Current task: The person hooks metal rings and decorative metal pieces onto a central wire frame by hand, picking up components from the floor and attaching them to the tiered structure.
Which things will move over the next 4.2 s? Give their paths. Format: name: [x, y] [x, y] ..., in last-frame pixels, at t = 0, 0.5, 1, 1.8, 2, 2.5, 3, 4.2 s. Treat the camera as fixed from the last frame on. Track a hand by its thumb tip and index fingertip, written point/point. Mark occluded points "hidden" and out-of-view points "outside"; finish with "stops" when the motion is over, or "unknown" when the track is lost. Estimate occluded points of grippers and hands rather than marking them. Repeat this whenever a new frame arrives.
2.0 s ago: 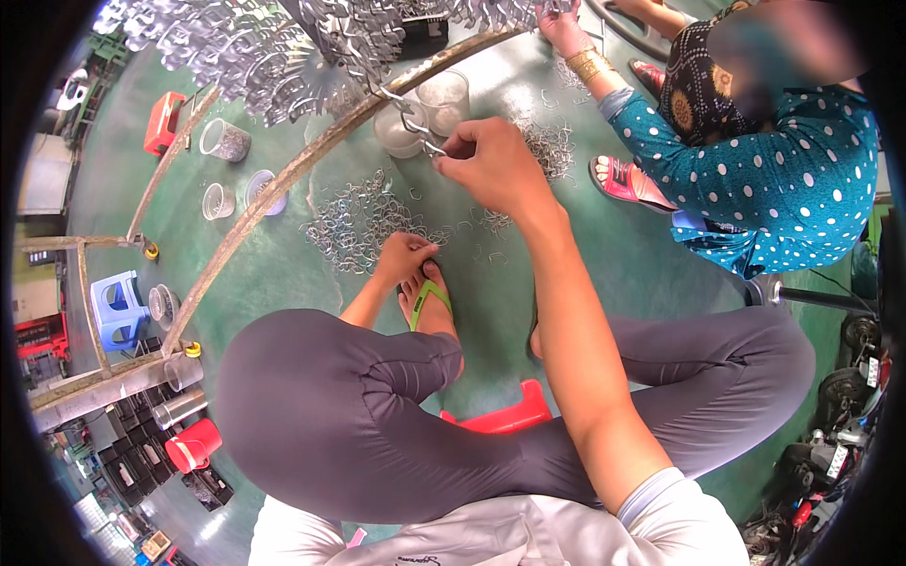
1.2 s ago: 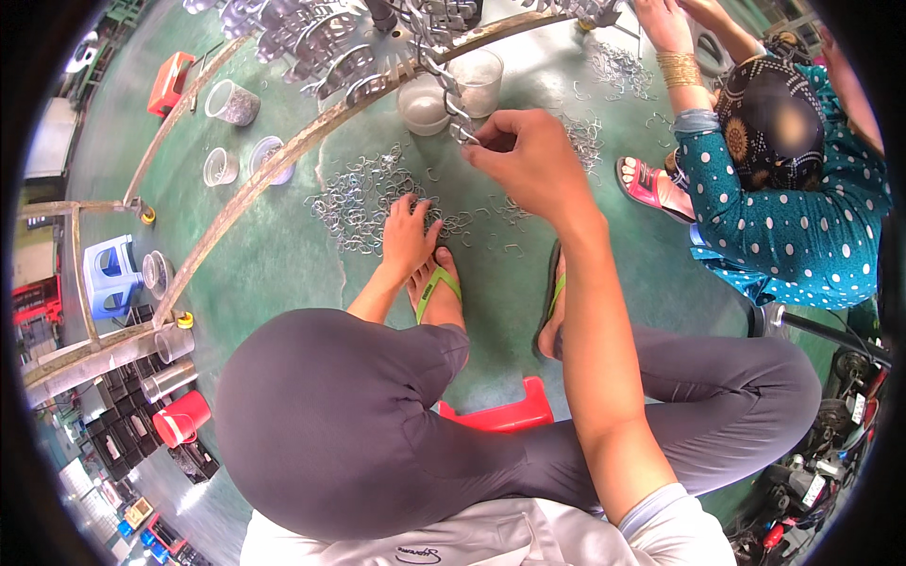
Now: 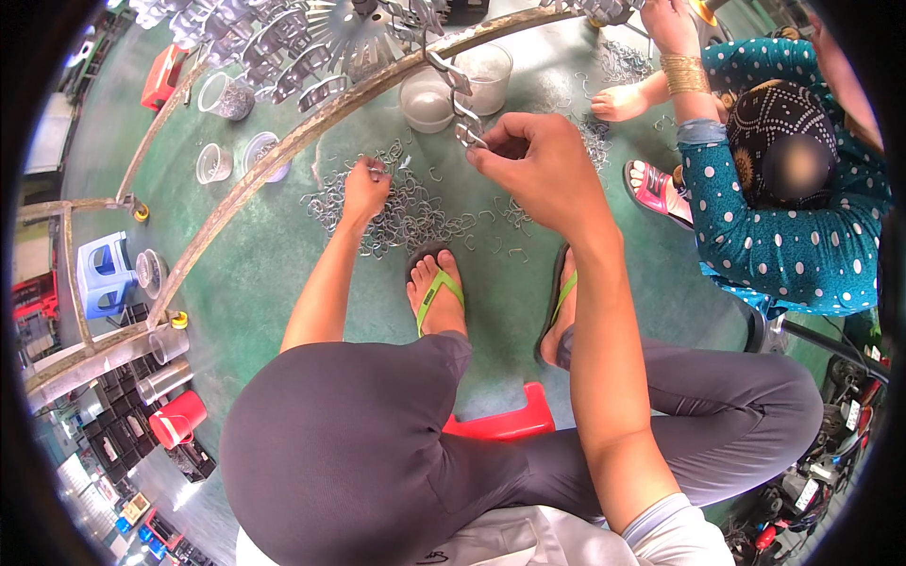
chain of linked silver metal pieces: [453, 79] [427, 83] [415, 90] [413, 74] [416, 73] [426, 87] [368, 35] [371, 75]
handful of small metal hooks: [375, 171] [413, 266] [375, 251] [243, 19] outside outside outside [317, 50]
left hand: [384, 177]/[382, 171] [416, 266]/[419, 264] [392, 255]/[392, 253] [250, 5]/[268, 0] outside outside outside [334, 71]/[346, 57]
right hand: [481, 156]/[492, 153] [472, 164]/[484, 160] [457, 173]/[468, 164] [454, 181]/[465, 173] [456, 177]/[470, 169] [468, 188]/[481, 178] [366, 93]/[411, 42] [373, 106]/[396, 102]

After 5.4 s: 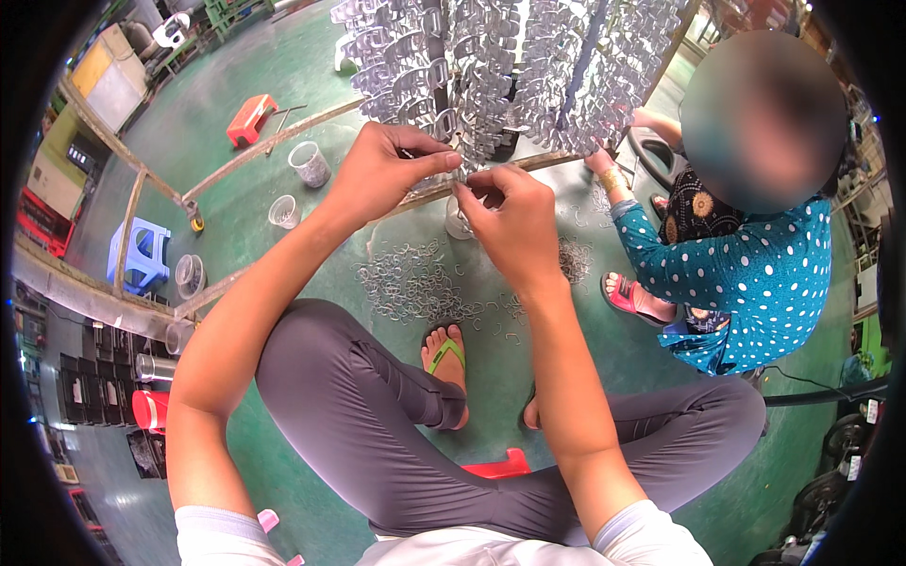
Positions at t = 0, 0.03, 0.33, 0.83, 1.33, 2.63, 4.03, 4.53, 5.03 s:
chain of linked silver metal pieces: [460, 175] [460, 175] [460, 197] [465, 188] [472, 194] [448, 160] [461, 158] [472, 171] [468, 186]
handful of small metal hooks: [442, 154] [442, 154] [426, 150] [440, 150] [458, 154] [403, 133] [417, 288] [470, 284] hidden
left hand: [457, 162]/[449, 160] [457, 162]/[449, 160] [456, 163]/[456, 155] [460, 160]/[466, 155] [473, 164]/[470, 159] [409, 143]/[404, 138] [430, 283]/[426, 289] [486, 276]/[478, 288] [477, 212]/[470, 198]
right hand: [468, 189]/[476, 184] [469, 189]/[477, 184] [452, 135]/[469, 136] [459, 126]/[479, 131] [498, 125]/[534, 133] [453, 211]/[458, 210] [461, 188]/[469, 191] [471, 198]/[480, 200] [469, 223]/[481, 223]

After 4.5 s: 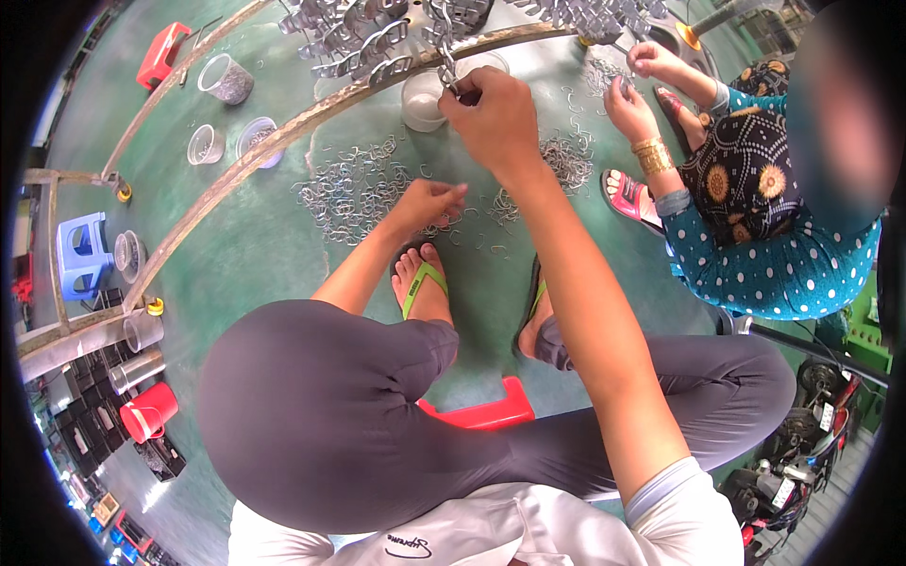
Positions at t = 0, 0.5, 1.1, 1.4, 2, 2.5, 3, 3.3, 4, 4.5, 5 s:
chain of linked silver metal pieces: [446, 59] [442, 83] [411, 85] [405, 103] [402, 115] [397, 111] [422, 106] [439, 99] [457, 59] [450, 45] [448, 50]
tiered rack of silver metal pieces: [382, 28] [382, 28] [382, 28] [382, 28] [382, 28] [382, 28] [382, 28] [382, 28] [382, 28] [355, 29] [370, 35]
small metal S-hook: hidden hidden [463, 219] [461, 220] [436, 154] [422, 158] [434, 162] [434, 160] hidden hidden hidden
left hand: [467, 192]/[457, 206] [459, 124]/[446, 102] [428, 127]/[417, 130] [420, 140]/[409, 142] [418, 148]/[414, 152] [411, 145]/[404, 147] [429, 181]/[426, 165] [435, 174]/[431, 165] [389, 85]/[401, 85] [397, 59]/[415, 65] [407, 74]/[427, 75]
right hand: [446, 99]/[459, 99] [445, 136]/[462, 134] [471, 212]/[468, 206] [469, 217]/[472, 210] [452, 170]/[450, 155] [438, 174]/[440, 160] [445, 167]/[452, 143] [439, 168]/[444, 153] [454, 104]/[465, 100] [443, 75]/[454, 73] [447, 79]/[462, 77]

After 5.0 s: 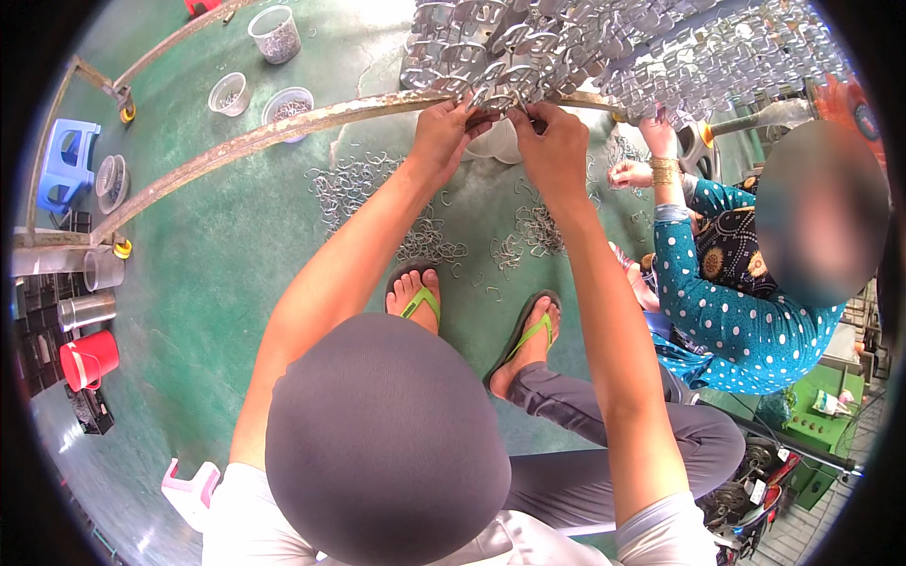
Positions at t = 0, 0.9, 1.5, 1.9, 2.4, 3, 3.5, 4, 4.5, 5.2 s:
chain of linked silver metal pieces: [518, 85] [514, 115] [472, 122] [475, 116] [603, 63] outside outside [758, 3] hidden outside
left hand: [471, 94]/[486, 102] [474, 174]/[485, 171] [456, 206]/[452, 206] [440, 1]/[436, 6] unknown
right hand: [514, 111]/[523, 113] [495, 182]/[497, 183] [472, 208]/[477, 211] [470, 210]/[473, 212] [496, 215]/[496, 211] unknown

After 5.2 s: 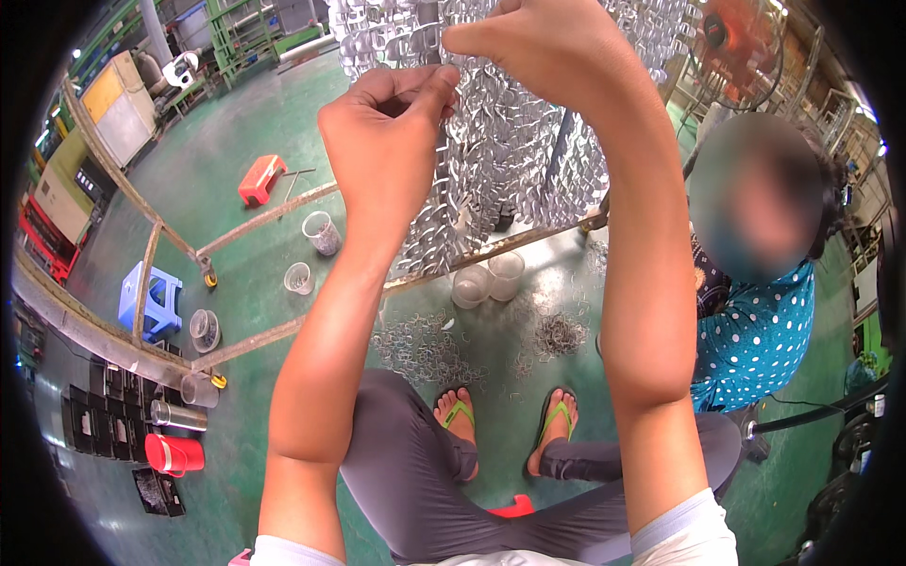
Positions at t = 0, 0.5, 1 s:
chain of linked silver metal pieces: [453, 198] [473, 229] [459, 236]
right hand: [477, 32]/[518, 68] [503, 292]/[518, 269] [467, 302]/[472, 301]

